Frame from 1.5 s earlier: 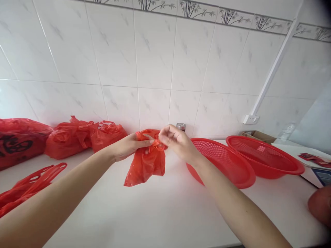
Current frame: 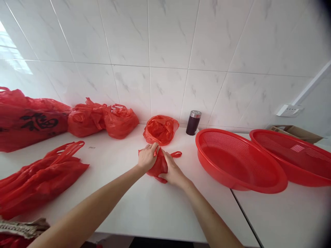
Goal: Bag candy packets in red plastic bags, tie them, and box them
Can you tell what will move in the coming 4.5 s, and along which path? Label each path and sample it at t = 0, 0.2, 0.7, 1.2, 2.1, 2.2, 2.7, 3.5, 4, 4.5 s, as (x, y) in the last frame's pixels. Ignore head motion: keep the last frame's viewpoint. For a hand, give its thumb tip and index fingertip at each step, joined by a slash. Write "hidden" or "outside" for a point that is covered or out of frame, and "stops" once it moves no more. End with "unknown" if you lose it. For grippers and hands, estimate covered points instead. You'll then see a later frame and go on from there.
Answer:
small red plastic bag: (158, 165) (160, 165) (159, 166) (161, 164) (164, 173) (165, 178) (165, 175) (161, 181) (157, 179) (161, 176)
left hand: (157, 148)/(158, 151) (151, 152)/(153, 154) (151, 156)/(153, 158) (149, 154)/(151, 156) (155, 158)/(159, 157) (154, 161)/(158, 160) (160, 161)/(164, 165) (151, 162)/(151, 173) (146, 165)/(146, 176) (160, 163)/(161, 164)

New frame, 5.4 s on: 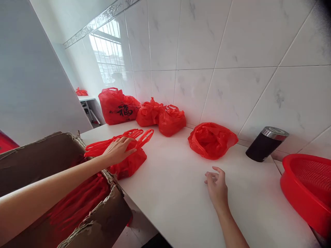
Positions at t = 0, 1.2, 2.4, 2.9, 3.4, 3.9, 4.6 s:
small red plastic bag: hidden hidden (262, 148) (247, 159) (229, 179) (251, 201) (241, 199)
left hand: (137, 149)/(136, 142) (151, 143)/(150, 127) (212, 127)/(214, 122) (209, 161)/(210, 156) (215, 174)/(218, 168) (237, 192)/(238, 182) (220, 189)/(227, 178)
right hand: (208, 172)/(212, 169) (206, 171)/(206, 170) (299, 141)/(300, 137) (308, 175)/(320, 187) (239, 197)/(236, 190) (306, 212)/(289, 194) (268, 214)/(260, 212)

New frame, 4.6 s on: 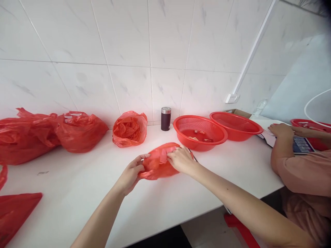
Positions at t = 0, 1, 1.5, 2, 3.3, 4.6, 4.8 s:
small red plastic bag: (159, 163) (157, 171) (157, 176) (165, 190) (164, 176) (154, 172) (154, 172)
handful of dark and pink candy packets: hidden hidden hidden (200, 147) (176, 151) (156, 175) (156, 175)
left hand: (144, 168)/(148, 156) (130, 169)/(140, 160) (134, 178)/(141, 163) (141, 176)/(147, 165) (147, 180)/(150, 160) (134, 164)/(133, 151) (133, 165)/(133, 153)
right hand: (172, 159)/(170, 162) (170, 171)/(166, 170) (181, 151)/(178, 142) (196, 148)/(194, 135) (178, 156)/(170, 151) (216, 151)/(212, 144) (220, 159)/(220, 156)

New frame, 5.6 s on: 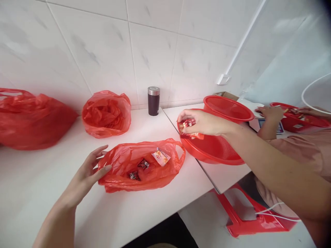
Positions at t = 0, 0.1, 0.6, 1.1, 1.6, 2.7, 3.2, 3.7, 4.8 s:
small red plastic bag: (142, 167) (141, 167) (135, 173) (134, 173) (117, 162) (107, 175) (117, 176) (120, 185) (103, 185)
handful of red candy packets: (190, 128) (160, 138) (141, 166) (141, 166) hidden hidden hidden hidden hidden
left hand: (112, 164)/(108, 148) (108, 164)/(105, 155) (96, 166)/(95, 172) (76, 172)/(80, 167) (33, 102)/(40, 118) (32, 156)/(40, 138) (67, 158)/(78, 139) (62, 146)/(70, 131) (125, 121)/(128, 118)
right hand: (185, 133)/(180, 125) (161, 148)/(153, 140) (149, 150)/(140, 152) (179, 140)/(174, 134) (150, 85)/(154, 72) (146, 163)/(138, 152) (149, 173)/(142, 156) (129, 152)/(131, 140) (76, 91)/(78, 94)

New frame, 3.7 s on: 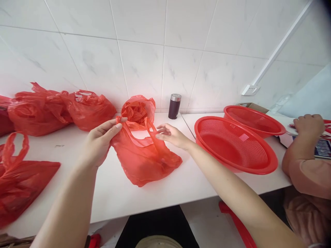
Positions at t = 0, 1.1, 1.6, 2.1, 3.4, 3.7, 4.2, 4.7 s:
small red plastic bag: (146, 160) (144, 148) (148, 147) hidden (156, 156) (153, 162) (149, 156) (150, 153)
left hand: (122, 123)/(124, 116) (162, 112)/(161, 111) (149, 122)/(148, 132) unknown
right hand: (155, 139)/(156, 132) (143, 92)/(141, 94) (152, 118)/(151, 114) (198, 152)/(197, 141) (188, 133)/(187, 139) (179, 137)/(176, 142) (165, 139)/(165, 142) (165, 141)/(164, 143)

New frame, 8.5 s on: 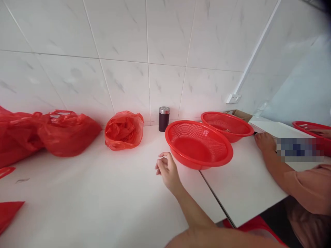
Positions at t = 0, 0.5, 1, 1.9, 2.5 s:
red plastic colander basket: (227, 126) (235, 115) (240, 109) (220, 126) (220, 126)
red plastic colander basket: (199, 145) (199, 145) (204, 137) (191, 147) (190, 146)

